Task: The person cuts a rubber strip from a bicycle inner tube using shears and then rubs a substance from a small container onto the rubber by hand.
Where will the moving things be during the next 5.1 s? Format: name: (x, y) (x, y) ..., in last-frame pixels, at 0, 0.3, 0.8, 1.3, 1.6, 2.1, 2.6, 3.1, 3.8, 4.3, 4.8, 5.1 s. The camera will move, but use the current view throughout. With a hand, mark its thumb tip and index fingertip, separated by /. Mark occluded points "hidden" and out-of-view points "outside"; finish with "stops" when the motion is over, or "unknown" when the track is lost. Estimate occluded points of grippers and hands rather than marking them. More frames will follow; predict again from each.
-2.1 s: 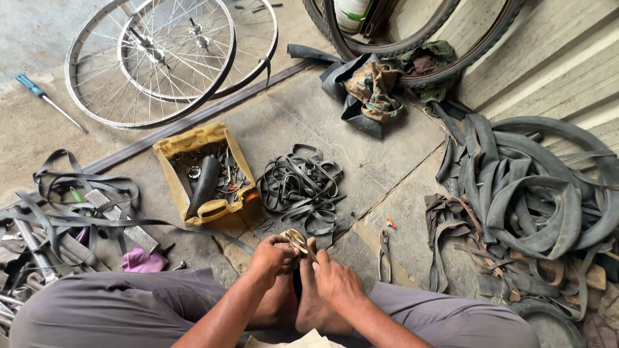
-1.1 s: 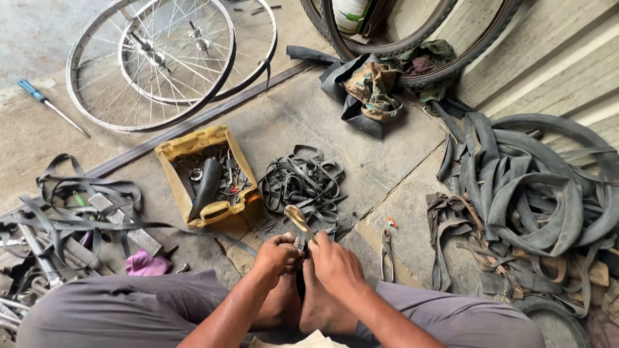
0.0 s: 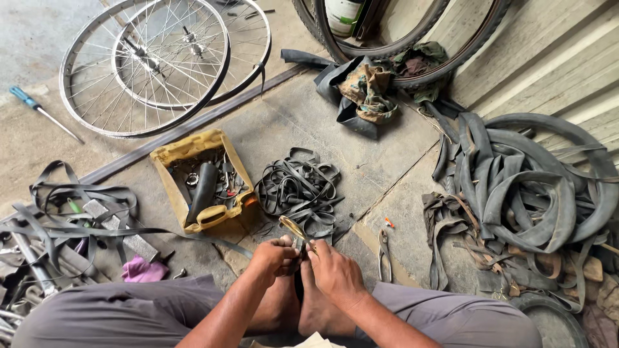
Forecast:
brass-handled shears: (297, 233) (295, 235) (302, 239) (301, 234) (302, 237) (301, 224) (295, 240) (301, 231) (304, 224) (352, 247) (364, 267) (364, 267)
long black rubber strip: (193, 238) (194, 234) (195, 233) (196, 232) (196, 237) (197, 231) (194, 235) (195, 233) (196, 231) (196, 231) (197, 241) (267, 214)
left hand: (296, 249)/(297, 246) (296, 248)/(297, 247) (295, 246)/(295, 245) (297, 252)/(296, 242) (297, 251)/(295, 242) (297, 252)/(294, 244) (297, 248)/(295, 243) (297, 248)/(296, 246) (298, 252)/(296, 246) (290, 242)/(291, 238) (289, 232)/(285, 229) (214, 211)/(209, 210)
right hand: (311, 256)/(315, 246) (312, 257)/(317, 246) (314, 258)/(322, 249) (317, 255)/(324, 249) (316, 256)/(324, 250) (314, 253)/(322, 247) (314, 259)/(319, 247) (319, 261)/(324, 249) (323, 255)/(326, 241) (367, 260)/(368, 252) (295, 233)/(297, 232) (335, 221)/(340, 226)

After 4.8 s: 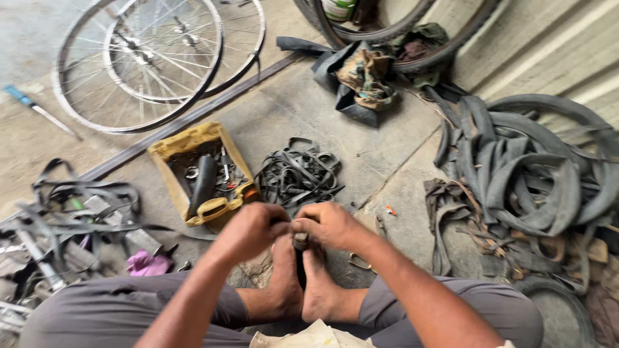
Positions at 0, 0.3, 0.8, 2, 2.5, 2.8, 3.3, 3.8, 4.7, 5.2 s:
long black rubber strip: (198, 235) (266, 207) (184, 202) (199, 252) (193, 249) (190, 246) (188, 251) (187, 248) (179, 246) (153, 249)
black rubber strip: hidden (322, 219) (322, 219) (322, 219) (315, 206) (320, 204) (377, 140) (367, 137) (293, 213) (298, 205)
left hand: (289, 224)/(285, 220) (214, 205)/(209, 204) (104, 197)/(96, 190) (264, 271)/(267, 256) (278, 259)/(273, 262) (276, 249)/(276, 252) (272, 242)/(281, 226) (271, 234)/(283, 209) (250, 199)/(258, 201) (183, 193)/(196, 194)
right hand: (295, 224)/(298, 223) (335, 211)/(341, 217) (348, 227)/(349, 233) (292, 257)/(294, 253) (317, 219)/(319, 214) (327, 217)/(332, 205) (386, 145)/(391, 139) (395, 136)/(389, 131) (336, 227)/(338, 232) (413, 217)/(414, 219)

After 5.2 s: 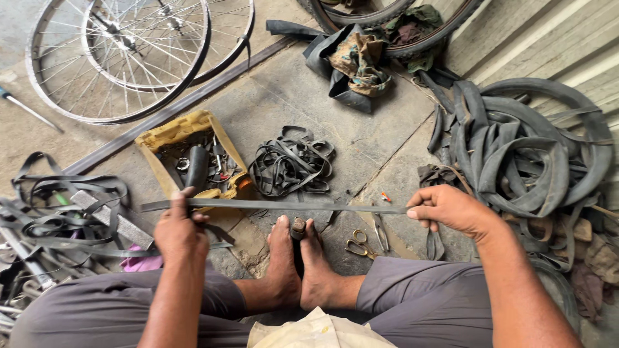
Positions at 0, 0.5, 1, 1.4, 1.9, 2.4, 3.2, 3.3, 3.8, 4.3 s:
long black rubber strip: (145, 252) (197, 243) (198, 243) (164, 251) (174, 250) (186, 249) stops
black rubber strip: (295, 205) (304, 199) (302, 193) (325, 187) (319, 180) (327, 179) (322, 186) stops
left hand: (174, 193)/(189, 194) (147, 194)/(163, 194) (148, 197)/(160, 200) (212, 196)/(221, 196) (261, 210)/(271, 210) (296, 225)/(301, 206) (302, 222)/(305, 225) (300, 220)/(302, 222) (298, 220)/(295, 222) (298, 221)/(295, 225)
right hand: (409, 214)/(410, 215) (442, 202)/(441, 207) (454, 182)/(451, 187) (438, 155)/(438, 158) (282, 218)/(280, 203) (328, 196)/(325, 188) (316, 213)/(313, 206) (311, 215)/(308, 211) (307, 217)/(305, 220) (303, 220)/(302, 226)

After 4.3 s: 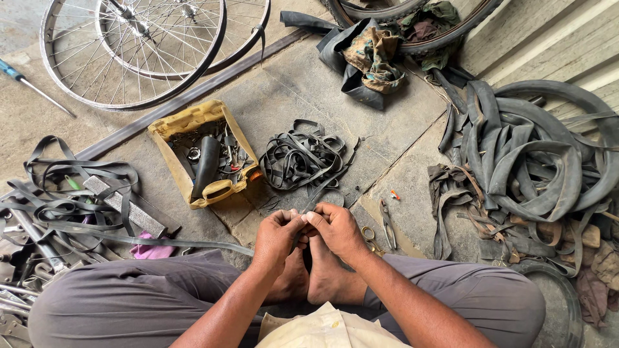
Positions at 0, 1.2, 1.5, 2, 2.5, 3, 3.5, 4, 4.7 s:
long black rubber strip: (189, 244) (186, 242) (187, 243) (234, 268) (245, 247) (252, 234) (255, 231) (256, 230) (186, 247)
black rubber strip: (327, 184) (328, 181) (329, 183) (323, 179) (318, 175) (313, 172) (315, 169) (319, 169) (323, 187)
left hand: (304, 216)/(301, 220) (302, 214)/(308, 220) (298, 213)/(305, 219) (187, 222)/(177, 205) outside outside outside outside (290, 203)/(308, 212)
right hand: (309, 215)/(308, 221) (321, 194)/(309, 205) (307, 200)/(304, 208) (308, 193)/(313, 187) unknown

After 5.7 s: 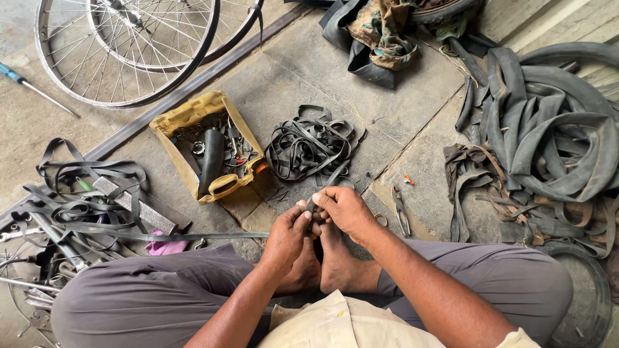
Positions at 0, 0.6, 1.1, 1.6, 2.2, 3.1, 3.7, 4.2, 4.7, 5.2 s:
long black rubber strip: (203, 236) (183, 240) (190, 238) (205, 239) stops
black rubber strip: (336, 174) (336, 172) (307, 185) (321, 184) (329, 179) (316, 184) (316, 184) (324, 186) stops
wooden block wrapped in dark sandpaper: hidden (314, 226) (365, 172) (341, 212) (350, 222) (346, 224) (334, 233) (350, 207) (343, 215) (338, 235)
left hand: (310, 213)/(319, 216) (251, 186)/(259, 190) (271, 195)/(278, 199) (309, 212)/(313, 217) (315, 217)/(321, 199) (314, 216)/(317, 211) (319, 223)/(321, 217) (319, 218)/(322, 213) stops
right hand: (313, 199)/(313, 207) (301, 203)/(306, 186) (372, 199)/(384, 181) (342, 237)/(341, 204) (355, 214)/(341, 213) (339, 221)/(347, 198) (322, 222)/(342, 184) (344, 192)/(367, 160) (339, 200)/(361, 165) (336, 218)/(355, 179)

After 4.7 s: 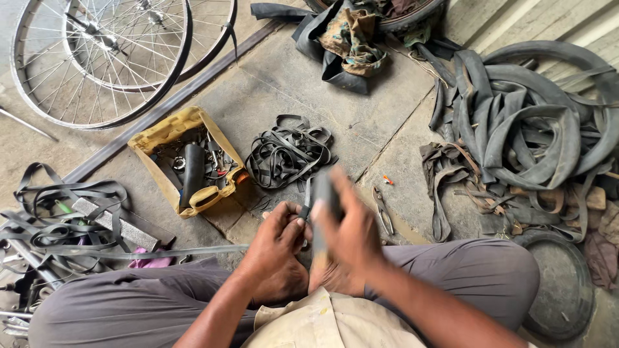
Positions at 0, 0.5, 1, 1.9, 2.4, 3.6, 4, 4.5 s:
wooden block wrapped in dark sandpaper: (324, 217) (319, 237) (315, 250) (319, 253) (317, 236) (337, 209) (347, 187) (334, 215)
right hand: (320, 204)/(339, 169) (318, 221)/(334, 183) (312, 226)/(328, 187) (315, 228)/(331, 188) (310, 226)/(326, 186) (329, 198)/(349, 164) (344, 179)/(358, 152) (320, 210)/(324, 189)

